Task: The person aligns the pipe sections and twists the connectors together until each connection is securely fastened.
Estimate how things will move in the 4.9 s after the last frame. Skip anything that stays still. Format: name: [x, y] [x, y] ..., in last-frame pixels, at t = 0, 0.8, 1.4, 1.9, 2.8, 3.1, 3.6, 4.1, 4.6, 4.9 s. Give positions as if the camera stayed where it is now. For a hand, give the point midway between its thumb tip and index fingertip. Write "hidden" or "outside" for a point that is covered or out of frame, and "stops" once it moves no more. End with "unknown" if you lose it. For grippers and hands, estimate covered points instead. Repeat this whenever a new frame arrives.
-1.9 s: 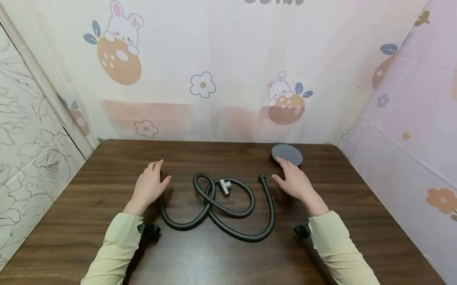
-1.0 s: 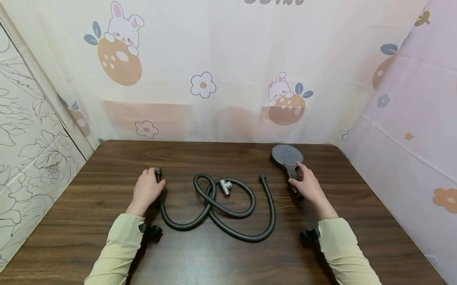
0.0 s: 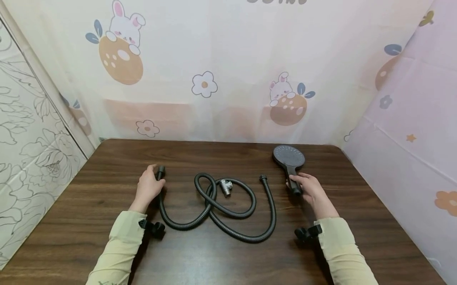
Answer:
gray handheld shower head: [290, 165] [286, 165] [281, 163] [284, 158] [269, 150] [269, 148] [265, 141] [262, 139] [260, 137] [261, 135]
left hand: [164, 172] [175, 162] [188, 161] [203, 165] [220, 174] [222, 177] [226, 179] [228, 179] [228, 176] [227, 174]
right hand: [304, 174] [296, 172] [287, 171] [284, 167] [265, 158] [263, 156] [257, 152] [253, 149] stops

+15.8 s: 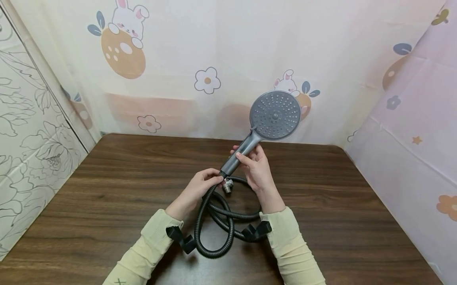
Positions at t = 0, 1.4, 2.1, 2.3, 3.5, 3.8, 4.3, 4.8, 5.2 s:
gray handheld shower head: [259, 134] [259, 134] [260, 134] [259, 135] [256, 136] [251, 136] [239, 135] [231, 139] [224, 139]
left hand: [231, 178] [228, 175] [228, 176] [228, 177] [228, 178] [226, 179] [220, 181] [215, 182] [213, 183]
right hand: [249, 145] [248, 146] [249, 146] [249, 145] [246, 148] [243, 148] [234, 149] [229, 152] [223, 153]

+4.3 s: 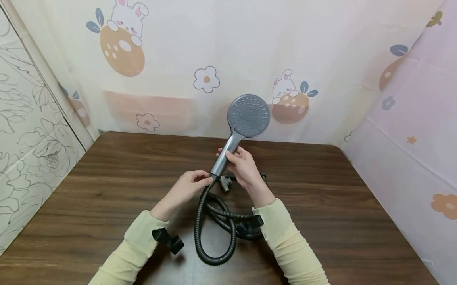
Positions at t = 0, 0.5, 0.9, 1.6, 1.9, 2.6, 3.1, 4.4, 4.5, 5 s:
gray handheld shower head: [239, 134] [230, 137] [223, 138] [217, 140] [215, 143] [211, 147] [210, 151] [208, 156] stops
left hand: [219, 180] [214, 181] [212, 182] [206, 183] [206, 185] [203, 187] stops
right hand: [233, 148] [228, 151] [222, 152] [216, 154] [215, 157] [215, 159] [214, 162] [212, 165] stops

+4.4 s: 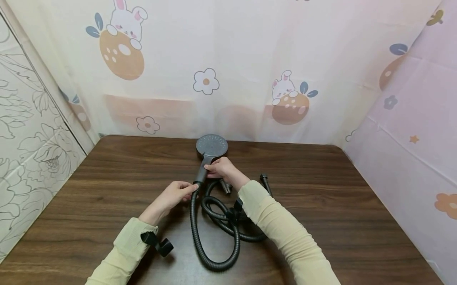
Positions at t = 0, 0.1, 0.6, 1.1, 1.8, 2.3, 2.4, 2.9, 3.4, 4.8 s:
left hand: [204, 190] [203, 191] [202, 190] [201, 189] [199, 194] [198, 196] [198, 196] [200, 188] [214, 184] [232, 182]
right hand: [212, 167] [212, 167] [212, 168] [212, 169] [218, 160] [230, 153] [234, 152] [250, 153] [259, 159] [274, 174]

